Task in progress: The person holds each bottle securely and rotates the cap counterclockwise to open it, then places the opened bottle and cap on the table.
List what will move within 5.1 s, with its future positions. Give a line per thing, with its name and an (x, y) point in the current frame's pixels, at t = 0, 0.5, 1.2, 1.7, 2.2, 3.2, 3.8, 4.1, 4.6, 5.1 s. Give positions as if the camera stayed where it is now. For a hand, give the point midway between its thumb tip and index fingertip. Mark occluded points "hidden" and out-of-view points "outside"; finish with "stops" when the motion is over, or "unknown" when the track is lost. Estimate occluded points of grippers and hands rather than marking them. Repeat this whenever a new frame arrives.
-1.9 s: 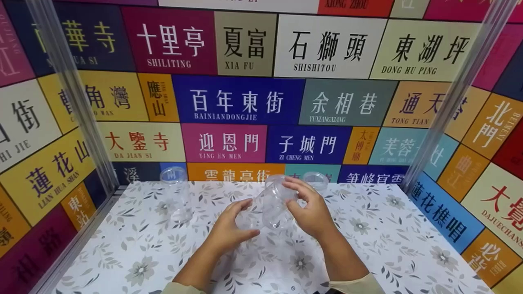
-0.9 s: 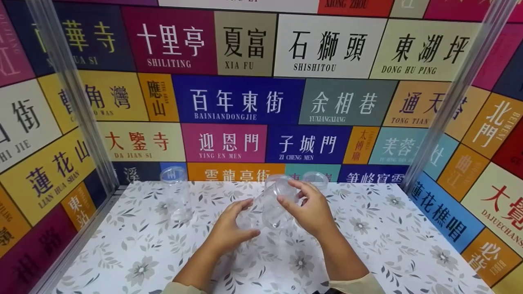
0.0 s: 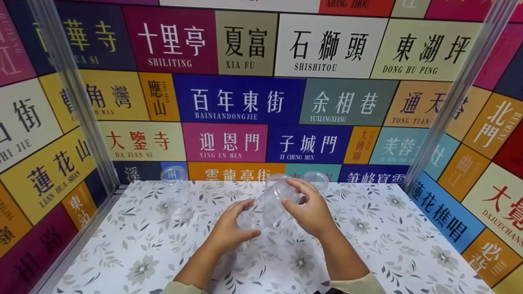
slim clear plastic bottle: (260, 207) (261, 206) (260, 206) (255, 199) (238, 193) (213, 193) stops
small clear screw cap: (285, 192) (285, 192) (288, 190) (300, 186) (321, 186) (354, 201) (354, 211) (349, 212) stops
left hand: (262, 212) (263, 210) (262, 211) (254, 204) (240, 199) (220, 200) (215, 200) (212, 200) (210, 201) (208, 201)
right hand: (289, 186) (289, 185) (290, 183) (298, 178) (316, 174) (356, 192) (362, 205) (357, 207) (357, 208) (357, 202)

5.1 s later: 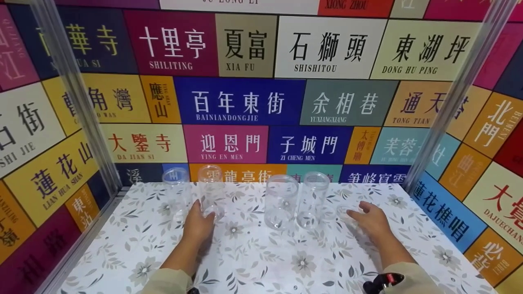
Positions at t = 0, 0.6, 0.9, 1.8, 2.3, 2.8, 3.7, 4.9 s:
left hand: (209, 202) (212, 205) (222, 205) (255, 203) (265, 205) (278, 203) (279, 205) (274, 204)
right hand: (358, 203) (348, 194) (345, 192) (327, 193) (320, 194) (316, 190) (307, 186) (288, 184)

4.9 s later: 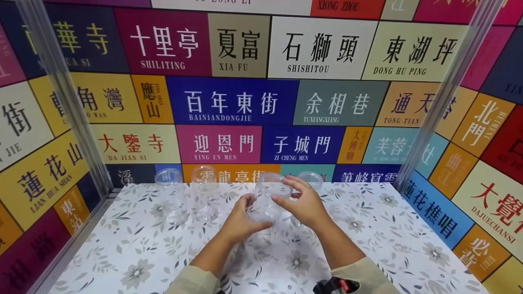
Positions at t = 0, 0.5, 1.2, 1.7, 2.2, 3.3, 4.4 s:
wide clear screw lid: (273, 182) (273, 184) (276, 189) (278, 190) stops

